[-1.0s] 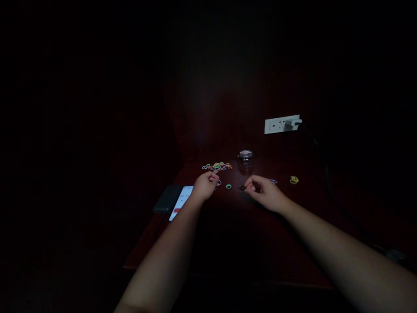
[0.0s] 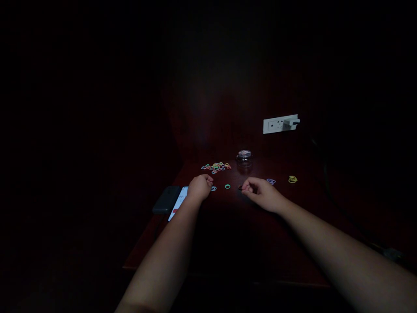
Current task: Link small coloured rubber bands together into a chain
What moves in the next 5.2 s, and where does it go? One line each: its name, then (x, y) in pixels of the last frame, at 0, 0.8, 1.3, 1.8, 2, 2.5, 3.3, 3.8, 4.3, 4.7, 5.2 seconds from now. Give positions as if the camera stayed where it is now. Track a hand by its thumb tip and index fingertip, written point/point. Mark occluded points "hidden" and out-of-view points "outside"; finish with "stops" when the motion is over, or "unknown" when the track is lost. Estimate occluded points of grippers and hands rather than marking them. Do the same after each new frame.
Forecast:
orange rubber band: hidden hidden hidden hidden (211, 164) (242, 179) (249, 187) stops
left hand: (211, 183)/(212, 182) (213, 176)/(213, 175) (217, 171)/(215, 173) unknown
right hand: (242, 192)/(243, 192) (239, 206)/(241, 206) (246, 210)/(252, 209) (374, 58)/(334, 97) outside/(335, 60) (244, 184)/(241, 178) (249, 187)/(250, 192) stops

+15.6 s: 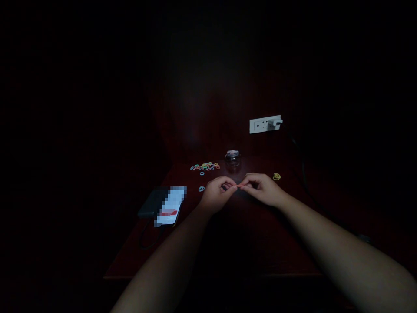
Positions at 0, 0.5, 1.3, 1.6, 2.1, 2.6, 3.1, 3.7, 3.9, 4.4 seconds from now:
left hand: (236, 188)/(236, 186) (236, 187)/(236, 187) (215, 179)/(219, 177) (224, 188)/(229, 185) (230, 192)/(235, 190) (231, 196)/(235, 191) (236, 196)/(234, 183) (246, 204)/(234, 186) (247, 206)/(234, 186) (243, 202)/(236, 183)

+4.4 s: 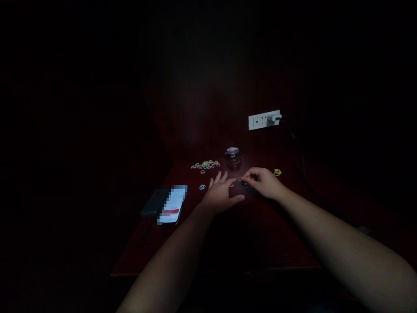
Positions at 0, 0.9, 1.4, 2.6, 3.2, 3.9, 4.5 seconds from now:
left hand: (244, 198)/(237, 179) (238, 186)/(239, 185) stops
right hand: (243, 179)/(243, 181) (242, 184)/(241, 186) stops

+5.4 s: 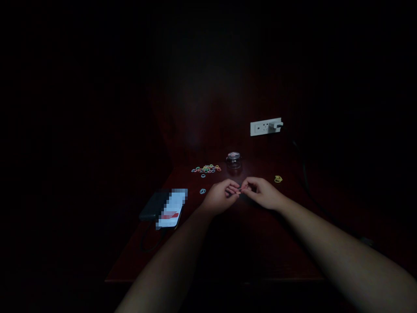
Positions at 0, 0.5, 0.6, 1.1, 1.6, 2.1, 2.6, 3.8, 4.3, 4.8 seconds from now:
left hand: (239, 196)/(240, 189) (239, 191)/(239, 187) (238, 190)/(239, 186) (237, 188)/(239, 186) (239, 190)/(239, 189) (239, 192)/(241, 190) (239, 191)/(240, 191) (236, 188)/(237, 188) stops

